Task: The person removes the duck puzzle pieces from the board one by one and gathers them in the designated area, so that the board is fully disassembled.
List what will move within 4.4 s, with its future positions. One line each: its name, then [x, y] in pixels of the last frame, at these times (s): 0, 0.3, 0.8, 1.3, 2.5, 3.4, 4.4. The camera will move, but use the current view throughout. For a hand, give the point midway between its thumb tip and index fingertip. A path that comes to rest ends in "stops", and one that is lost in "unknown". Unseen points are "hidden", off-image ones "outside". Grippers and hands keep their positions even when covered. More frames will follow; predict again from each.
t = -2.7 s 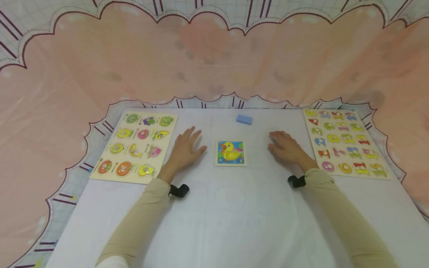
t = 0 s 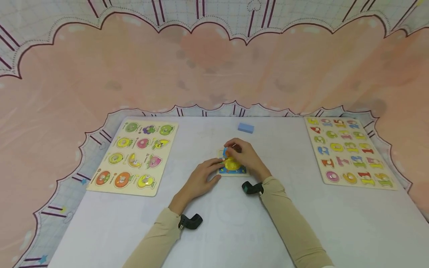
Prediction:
blue puzzle piece with orange beak: [227, 152] [235, 150] [246, 148] [253, 149] stops
left hand: [218, 171] [218, 171] [218, 171] [218, 171] [219, 171] [227, 168] [227, 169]
right hand: [222, 148] [230, 145] [241, 144] [248, 144] [250, 142] [224, 153] [225, 150]

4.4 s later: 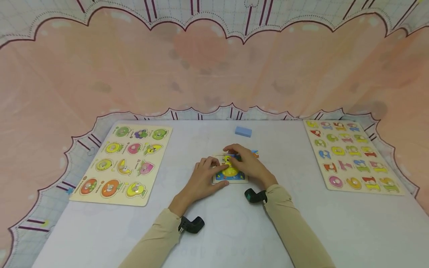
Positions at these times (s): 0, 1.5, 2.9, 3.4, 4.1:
duck head puzzle piece: [229, 159] [257, 152] [265, 154] stops
right hand: [222, 155] [253, 147] [262, 147] [256, 146] [243, 151]

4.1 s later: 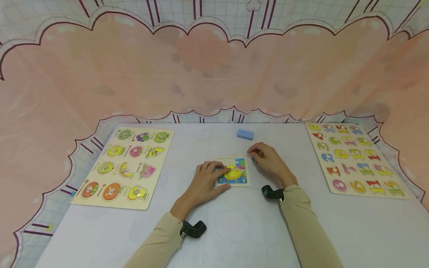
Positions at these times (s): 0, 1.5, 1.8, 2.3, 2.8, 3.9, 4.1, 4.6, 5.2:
blue and green corner puzzle piece: [241, 162] [241, 162] [240, 163] [239, 163] [240, 161] [266, 151] [270, 150] [279, 154] [282, 157]
right hand: [245, 153] [233, 163] [233, 161] [233, 163] [234, 159] [260, 150] [265, 149] [275, 149] [278, 152]

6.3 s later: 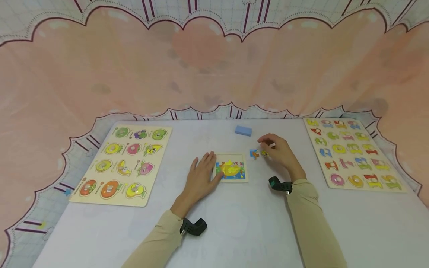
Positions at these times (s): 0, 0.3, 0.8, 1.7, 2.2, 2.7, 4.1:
blue and yellow edge puzzle piece: [221, 166] [221, 166] [221, 166] [221, 166] [221, 166] [222, 164] [250, 158]
right hand: [255, 143] [244, 148] [226, 158] [219, 163] [221, 164] [220, 163] [247, 154]

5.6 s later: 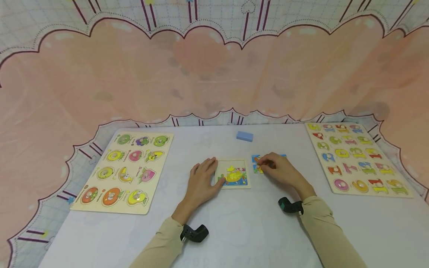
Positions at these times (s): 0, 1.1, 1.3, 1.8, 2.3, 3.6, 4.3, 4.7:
right hand: [256, 166] [248, 164] [249, 166] [248, 170] [258, 170] [241, 169] [229, 166] [230, 167]

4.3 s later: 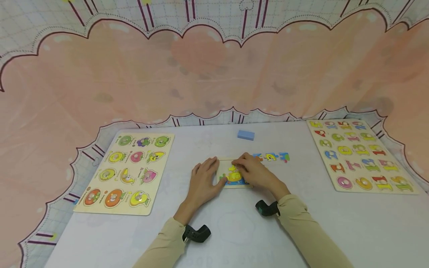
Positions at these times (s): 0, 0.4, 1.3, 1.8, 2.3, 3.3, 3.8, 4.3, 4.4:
yellow duck body puzzle piece: [234, 171] [234, 171] [232, 170] [236, 167] [243, 165] [263, 165] [272, 169] stops
right hand: [230, 165] [231, 167] [228, 165] [231, 161] [238, 160] [260, 159] [268, 163] stops

